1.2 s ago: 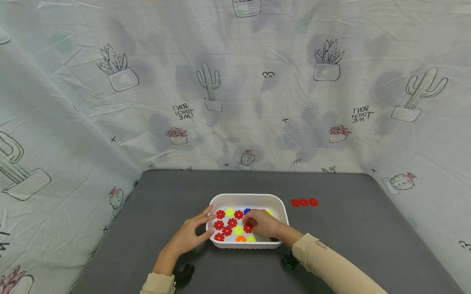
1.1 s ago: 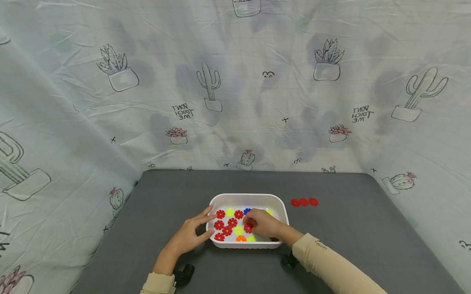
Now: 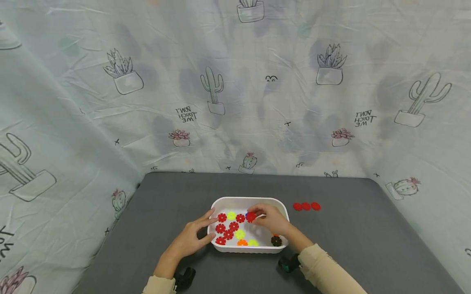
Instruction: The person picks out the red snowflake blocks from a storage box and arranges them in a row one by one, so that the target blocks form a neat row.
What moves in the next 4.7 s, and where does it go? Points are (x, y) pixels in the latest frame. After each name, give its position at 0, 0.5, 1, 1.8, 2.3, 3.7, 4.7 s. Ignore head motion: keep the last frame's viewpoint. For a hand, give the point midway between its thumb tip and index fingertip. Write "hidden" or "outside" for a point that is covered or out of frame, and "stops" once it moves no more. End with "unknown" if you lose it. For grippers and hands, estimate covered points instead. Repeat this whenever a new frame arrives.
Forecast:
red snowflake block: (251, 216) (276, 208) (301, 206) (324, 205) (326, 205) hidden (326, 206)
right hand: (248, 219) (274, 210) (302, 208) (325, 205) (326, 206) (312, 197) (249, 201)

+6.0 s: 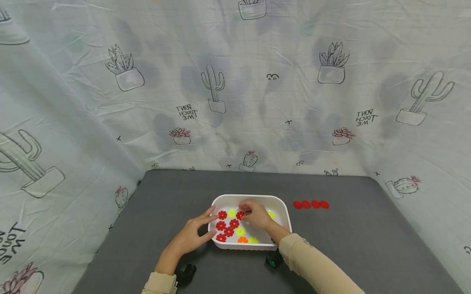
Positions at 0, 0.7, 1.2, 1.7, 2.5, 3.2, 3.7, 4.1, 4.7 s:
red snowflake block: (240, 216) (241, 215) (242, 214) (242, 213) (244, 211) (281, 207) (321, 206) (337, 206) (335, 204)
right hand: (237, 214) (237, 217) (237, 219) (236, 218) (242, 212) (280, 207) (321, 208) (338, 207) (336, 206)

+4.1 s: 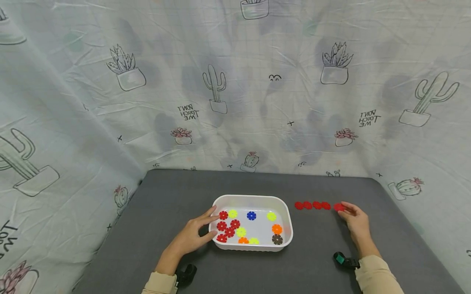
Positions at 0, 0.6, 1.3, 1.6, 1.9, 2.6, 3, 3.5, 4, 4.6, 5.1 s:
right hand: (340, 209) (338, 207) (338, 206) (331, 200) (308, 194) (260, 198) (238, 206) (231, 216) (231, 223) stops

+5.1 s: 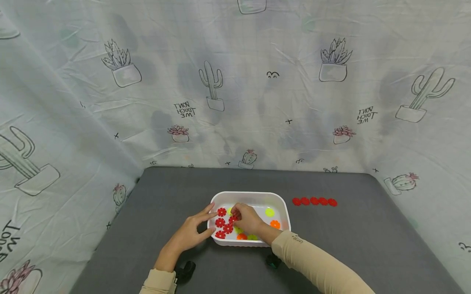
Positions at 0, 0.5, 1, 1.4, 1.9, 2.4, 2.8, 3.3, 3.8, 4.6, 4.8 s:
red snowflake block: (233, 220) (234, 219) (236, 216) (234, 214) (248, 212) (278, 204) (301, 200) (300, 206) (300, 210) stops
right hand: (229, 221) (229, 222) (229, 221) (230, 216) (245, 212) (277, 205) (300, 201) (300, 206) stops

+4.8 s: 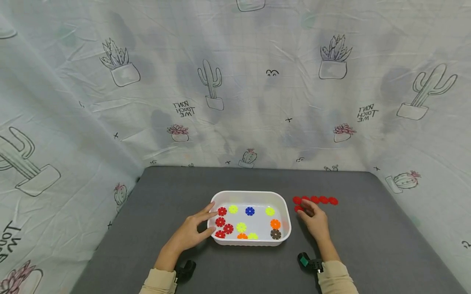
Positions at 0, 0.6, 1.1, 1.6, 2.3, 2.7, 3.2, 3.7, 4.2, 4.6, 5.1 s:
red snowflake block: (228, 229) (228, 229) (228, 229) (228, 229) (228, 229) (228, 227) (228, 227) (228, 227) (229, 225) (230, 221) (231, 215)
right hand: (299, 206) (291, 200) (267, 196) (233, 202) (224, 223) (224, 227) (223, 229) (224, 230) (223, 231) (224, 226) (227, 217)

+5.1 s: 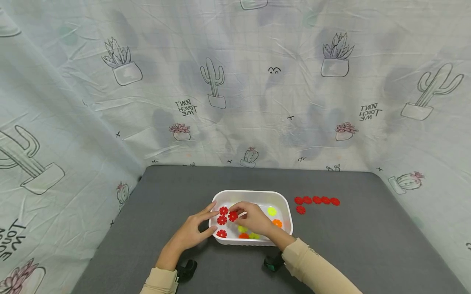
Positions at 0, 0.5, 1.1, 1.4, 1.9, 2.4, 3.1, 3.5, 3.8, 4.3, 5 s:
red snowflake block: (233, 216) (256, 209) (297, 197) (310, 199) (314, 205) (311, 209) stops
right hand: (229, 218) (253, 211) (298, 199) (311, 200) (314, 206) (311, 209) (312, 208) (312, 207) (311, 205) (301, 200) (265, 205)

